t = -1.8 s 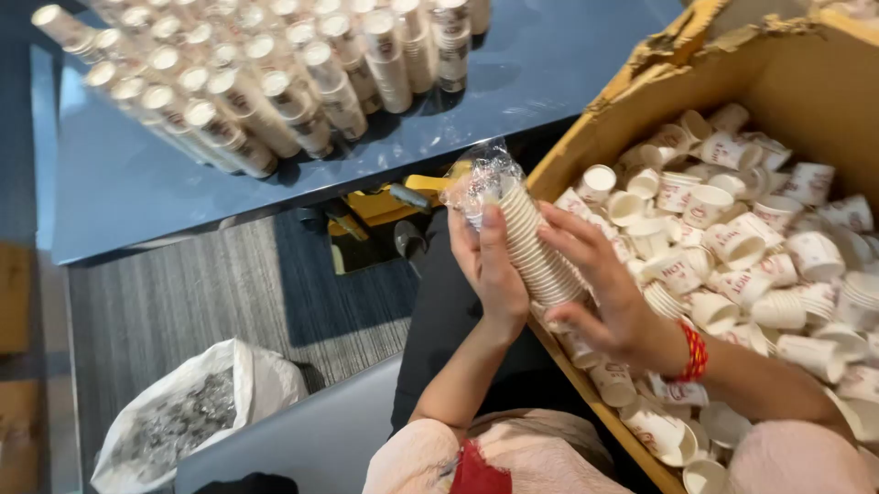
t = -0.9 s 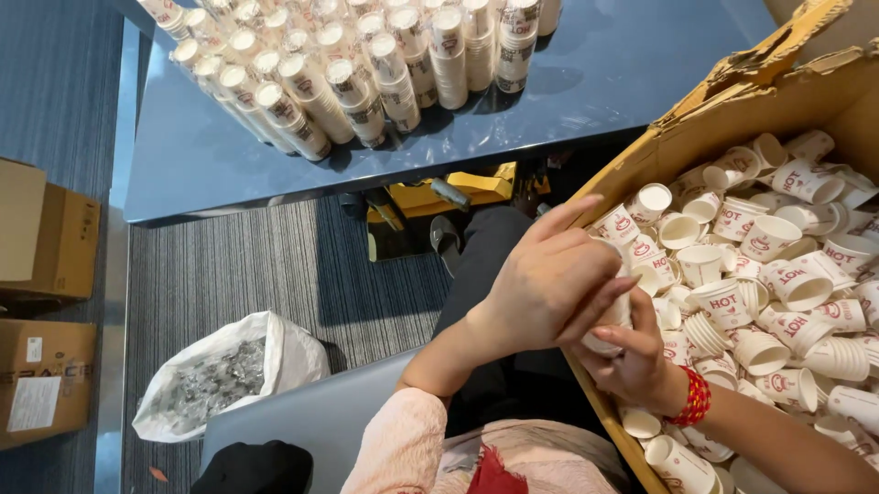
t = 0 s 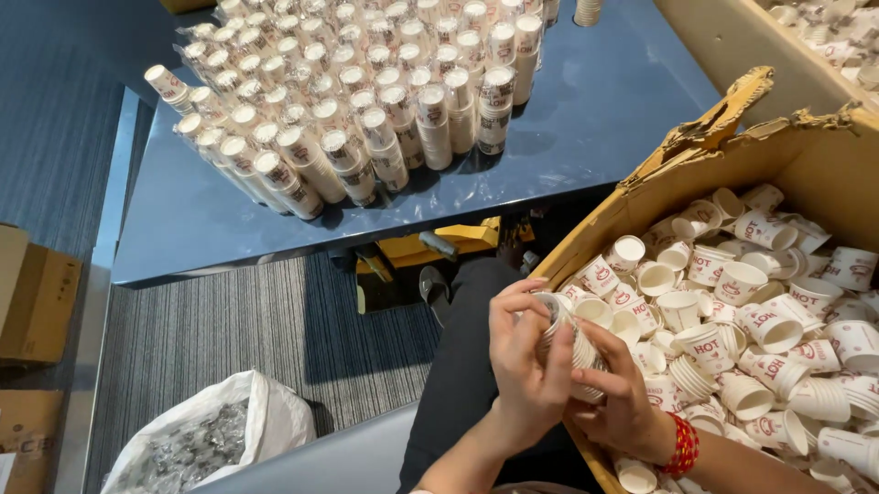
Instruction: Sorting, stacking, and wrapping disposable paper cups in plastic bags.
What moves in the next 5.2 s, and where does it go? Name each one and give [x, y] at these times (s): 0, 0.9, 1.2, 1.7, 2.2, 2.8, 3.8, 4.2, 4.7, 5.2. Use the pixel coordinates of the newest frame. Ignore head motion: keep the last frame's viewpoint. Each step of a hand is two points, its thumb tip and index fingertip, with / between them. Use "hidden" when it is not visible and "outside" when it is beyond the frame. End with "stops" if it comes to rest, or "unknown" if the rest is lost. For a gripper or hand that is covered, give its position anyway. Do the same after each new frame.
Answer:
plastic-wrapped stack of paper cups: [574, 350] [519, 365] [442, 272] [416, 157] [411, 144] [412, 128] stops
left hand: [569, 328]/[556, 328] [504, 358]/[519, 347] [462, 276]/[431, 242] [438, 178]/[406, 162] [426, 171]/[398, 161] [436, 120]/[398, 106] [471, 77]/[449, 34] [472, 88]/[452, 30] [467, 90]/[445, 34] [505, 187]/[524, 143]
right hand: [557, 390]/[581, 367] [545, 413]/[540, 379] [534, 413]/[538, 355] [539, 392]/[522, 350] [534, 385]/[519, 362] [532, 371]/[517, 351] [543, 371]/[528, 356] [538, 370]/[524, 356] [539, 371]/[524, 358] [548, 380]/[532, 363]

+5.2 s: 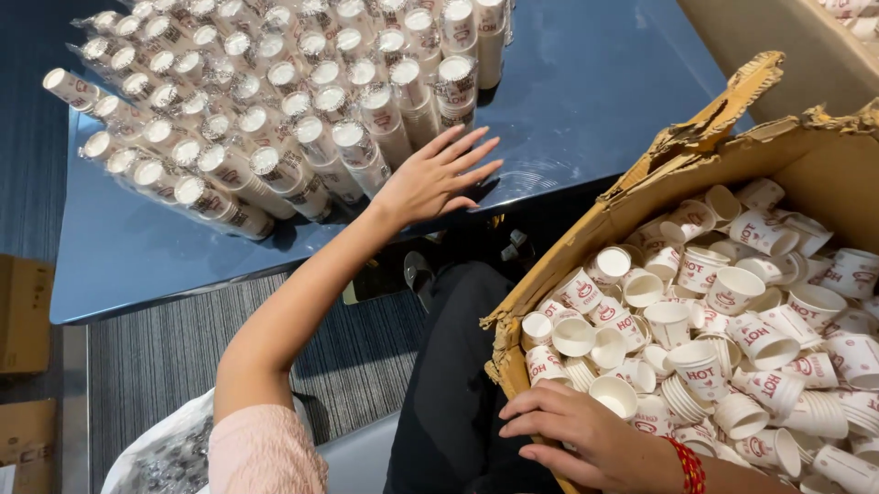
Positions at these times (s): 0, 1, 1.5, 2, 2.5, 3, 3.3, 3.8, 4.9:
plastic-wrapped stack of paper cups: [361, 158] [361, 158] [349, 164] [344, 161] [311, 138] [264, 119] [249, 118] hidden hidden
cluster of wrapped cup stacks: [288, 110] [285, 127] [301, 153] [278, 162] [224, 158] [179, 147] [170, 150] [195, 165] [242, 187]
left hand: [479, 206]/[499, 153] [403, 188]/[430, 160] [349, 221]/[417, 172] [403, 170]/[432, 128] [394, 152]/[414, 110] [355, 140]/[374, 99] [343, 136]/[360, 99] [396, 176]/[414, 150] [136, 235]/[125, 207]
right hand: [527, 456]/[510, 436] [539, 455]/[519, 434] [546, 453]/[525, 433] [541, 460]/[522, 441] [533, 464]/[515, 444] [531, 456]/[513, 435] [535, 455]/[517, 435] [539, 449]/[523, 432] [535, 441]/[518, 426]

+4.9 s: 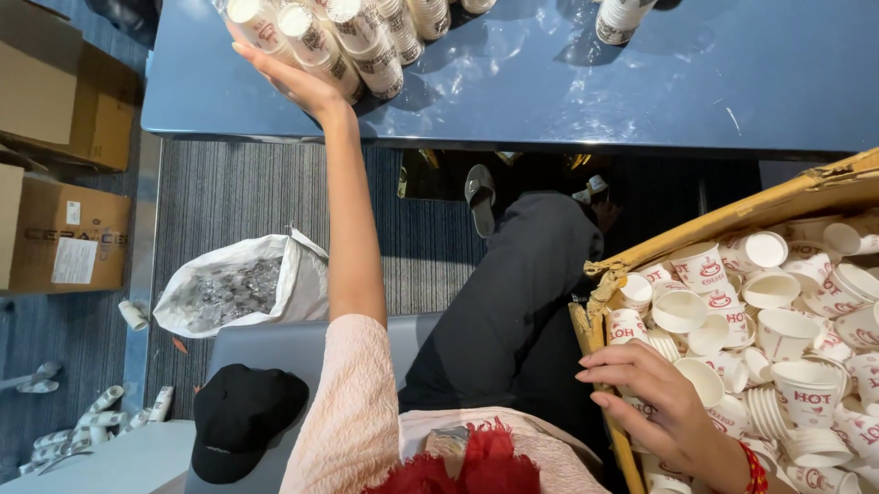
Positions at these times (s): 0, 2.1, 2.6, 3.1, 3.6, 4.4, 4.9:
cluster of wrapped cup stacks: [350, 34] hidden outside [487, 169] stops
unwrapped stack of nested paper cups: hidden hidden hidden hidden hidden outside [852, 410]
right hand: [601, 397]/[589, 378] [613, 397]/[600, 376] [608, 403]/[596, 383] [607, 393]/[597, 376] [617, 414]/[616, 392] [850, 464]/[872, 442] [832, 418]/[828, 410]

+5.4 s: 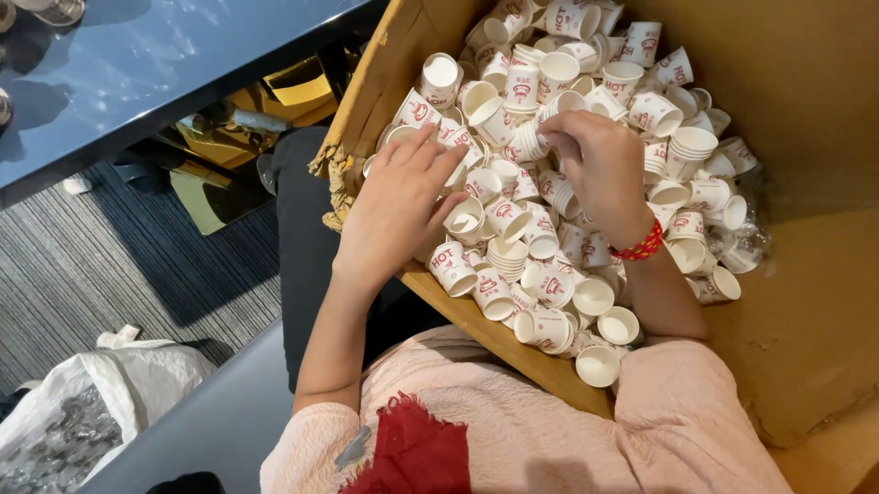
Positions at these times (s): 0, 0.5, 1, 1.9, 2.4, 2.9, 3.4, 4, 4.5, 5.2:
unwrapped stack of nested paper cups: [538, 137] [529, 152] [511, 153] [489, 197] [489, 213] [484, 207] [485, 212] [485, 209] [485, 206] [507, 215]
white paper cup with red print: hidden hidden hidden hidden hidden hidden hidden [528, 143] [515, 190] hidden
left hand: [465, 196]/[461, 148] [470, 202]/[462, 155] [483, 216]/[478, 138] [498, 233]/[503, 134] [493, 242]/[525, 150] [497, 231]/[501, 160] [491, 242]/[501, 137] [489, 242]/[493, 170] [479, 244]/[485, 172] [490, 253]/[509, 144]
right hand: [553, 138]/[546, 132] [555, 140]/[545, 135] [520, 190]/[504, 156] [553, 148]/[547, 139] [526, 194]/[518, 174] [564, 169]/[570, 140] [515, 222]/[490, 178] [528, 189]/[536, 162] [492, 211]/[486, 138] [512, 249]/[532, 146]

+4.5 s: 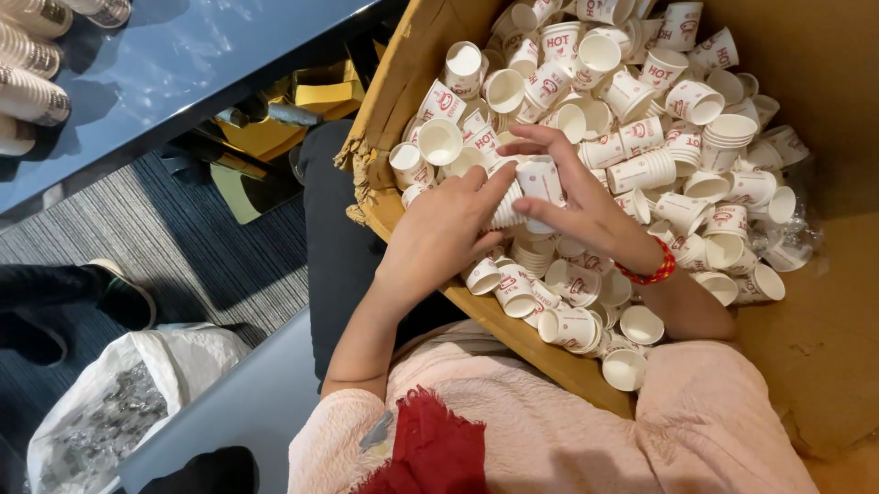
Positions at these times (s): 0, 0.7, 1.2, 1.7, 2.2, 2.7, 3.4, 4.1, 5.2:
unwrapped stack of nested paper cups: [508, 200] [530, 209] [527, 170] [513, 146] [494, 112] [519, 151] [501, 134] [492, 159] [396, 167]
short stack of paper cups: [534, 248] [534, 248] [534, 248] [534, 248] [534, 248] [534, 248] [525, 229] [620, 110] hidden
left hand: [501, 238]/[510, 166] [512, 248]/[536, 137] [524, 223]/[568, 133] [519, 180]/[530, 96] [515, 143]/[492, 64] [511, 200]/[525, 97] [510, 188]/[522, 98] [496, 206]/[519, 114] [310, 134]/[354, 96]
right hand: [515, 206]/[511, 130] [535, 245]/[559, 138] [590, 283]/[621, 124] [554, 132]/[534, 112] [507, 217]/[506, 174] [589, 141]/[571, 137] [532, 251]/[526, 225] [610, 136]/[635, 118] [519, 237]/[491, 188]

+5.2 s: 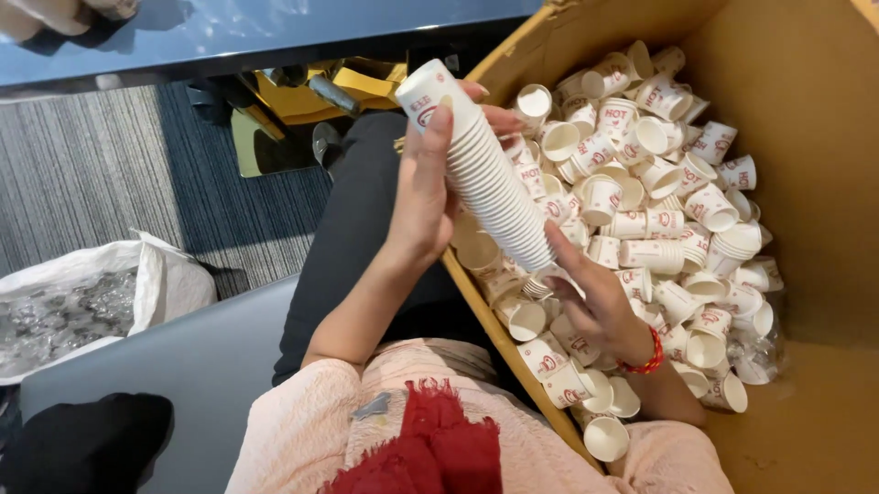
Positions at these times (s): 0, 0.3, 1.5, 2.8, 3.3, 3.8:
unwrapped stack of nested paper cups: [481, 172] [482, 189] [432, 134] outside outside outside
left hand: [437, 109]/[477, 90] [415, 144]/[488, 115] [357, 99]/[435, 70] outside outside outside
right hand: [553, 280]/[552, 225] [548, 269]/[548, 246] [539, 263]/[562, 181] outside outside outside

